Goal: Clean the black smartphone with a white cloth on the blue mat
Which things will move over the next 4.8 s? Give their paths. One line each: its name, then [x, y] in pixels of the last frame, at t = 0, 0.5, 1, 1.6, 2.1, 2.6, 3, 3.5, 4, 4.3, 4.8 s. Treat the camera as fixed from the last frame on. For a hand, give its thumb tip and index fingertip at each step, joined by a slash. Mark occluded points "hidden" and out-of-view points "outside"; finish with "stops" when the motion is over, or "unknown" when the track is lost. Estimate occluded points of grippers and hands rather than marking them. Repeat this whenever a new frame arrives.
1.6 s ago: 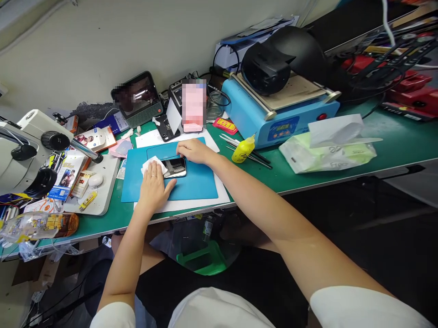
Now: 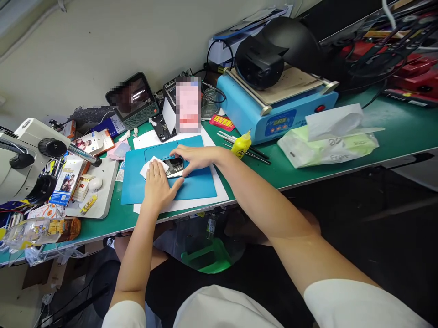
white cloth: [153, 166] [166, 164] [166, 165] [169, 169] [168, 166] [147, 172] [147, 182] [155, 177] [171, 165] [170, 160] [151, 163]
left hand: [182, 177]/[160, 161] [201, 176]/[180, 157] [201, 179]/[180, 161] [203, 191]/[184, 168] [198, 179]/[180, 162] [165, 181]/[151, 168] [164, 196]/[150, 178] [173, 195]/[163, 176] [197, 184]/[184, 164] [198, 176]/[184, 156] [167, 176]/[158, 161]

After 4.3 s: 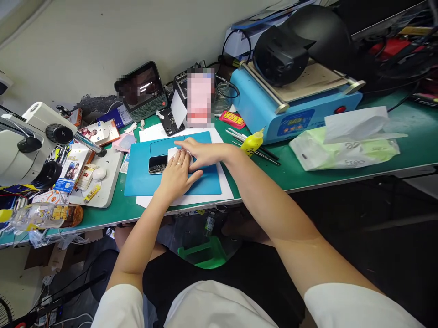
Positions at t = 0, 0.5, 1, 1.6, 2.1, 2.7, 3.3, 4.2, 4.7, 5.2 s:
white cloth: [175, 154] [155, 156] [147, 168] [163, 165] [174, 155] [156, 158] [146, 168] [168, 167] [168, 165] [159, 165]
left hand: [202, 172]/[189, 152] [171, 170]/[163, 155] [160, 184]/[152, 169] [184, 182]/[176, 167] [199, 170]/[188, 155] [176, 171]/[166, 157] [158, 183]/[153, 169] [182, 180]/[183, 174] [176, 174]/[180, 169] [168, 175]/[172, 170]

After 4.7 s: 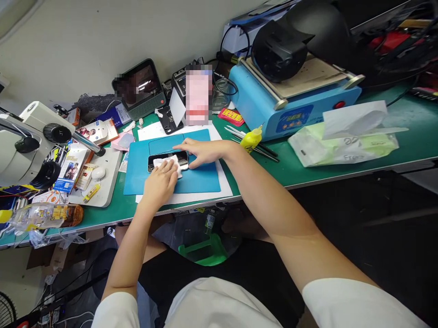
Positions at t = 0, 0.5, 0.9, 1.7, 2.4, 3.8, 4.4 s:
white cloth: [168, 163] [159, 163] [172, 162] [173, 163] [152, 169] [171, 155] [170, 161]
left hand: [176, 173]/[180, 167] [168, 173]/[171, 168] [179, 174]/[183, 167] [176, 174]/[180, 168] [163, 182]/[159, 169] [195, 169]/[182, 150] [193, 179]/[180, 159]

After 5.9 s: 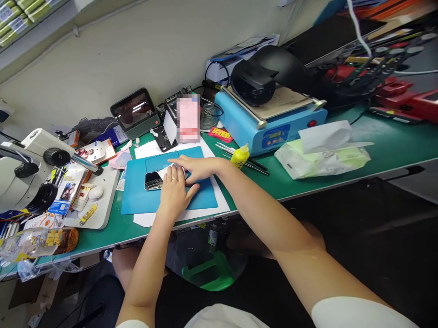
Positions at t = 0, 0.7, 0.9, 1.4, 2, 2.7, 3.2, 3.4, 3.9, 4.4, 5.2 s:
white cloth: [166, 171] [149, 178] [152, 181] [173, 177] [160, 176] [164, 186] [169, 175] [155, 177] [136, 183] [144, 187] [144, 187]
left hand: [199, 185]/[181, 167] [159, 188]/[150, 175] [160, 188]/[151, 175] [194, 189]/[186, 175] [177, 186]/[170, 173] [185, 199]/[173, 182] [190, 186]/[182, 172] [174, 187]/[166, 174] [138, 180]/[138, 181] [148, 162]/[148, 157] [150, 164]/[155, 154]
right hand: [187, 184]/[166, 163] [187, 184]/[167, 164] [187, 186]/[168, 164] [189, 184]/[172, 167] [187, 183]/[172, 160] [188, 182]/[171, 163] [186, 175]/[171, 163] [185, 175]/[171, 162] [181, 171]/[170, 161] [185, 159]/[174, 150] [178, 151]/[176, 144]

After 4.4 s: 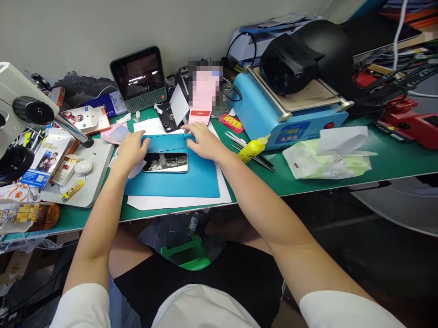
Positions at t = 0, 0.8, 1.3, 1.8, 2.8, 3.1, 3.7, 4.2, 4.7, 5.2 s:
clear glass screen protector: [166, 143] [168, 144] [168, 143] [167, 149] [168, 150] [166, 152] [163, 157] [163, 160] stops
left hand: [146, 139]/[145, 134] [148, 142]/[154, 132] [151, 139]/[158, 137] [160, 150]/[162, 154] [166, 161]/[164, 145] [151, 171]/[147, 146] [155, 177]/[154, 152] [153, 171]/[152, 154] stops
right hand: [187, 141]/[176, 130] [182, 132]/[180, 124] [174, 140]/[177, 147] [172, 153]/[173, 153] [176, 163]/[175, 150] [177, 160]/[176, 148] [173, 165]/[171, 151] [173, 172]/[172, 153] [179, 174]/[173, 152] [180, 173]/[177, 153]

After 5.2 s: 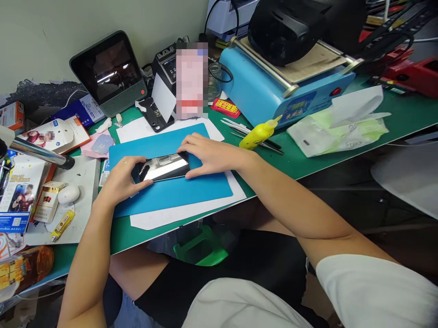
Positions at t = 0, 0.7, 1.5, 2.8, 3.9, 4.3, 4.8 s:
right hand: [184, 179]/[174, 155] [184, 179]/[174, 155] [185, 176]/[174, 155] [185, 175]/[174, 153] [186, 175]/[175, 152] [185, 174]/[174, 152] [183, 177]/[175, 166]

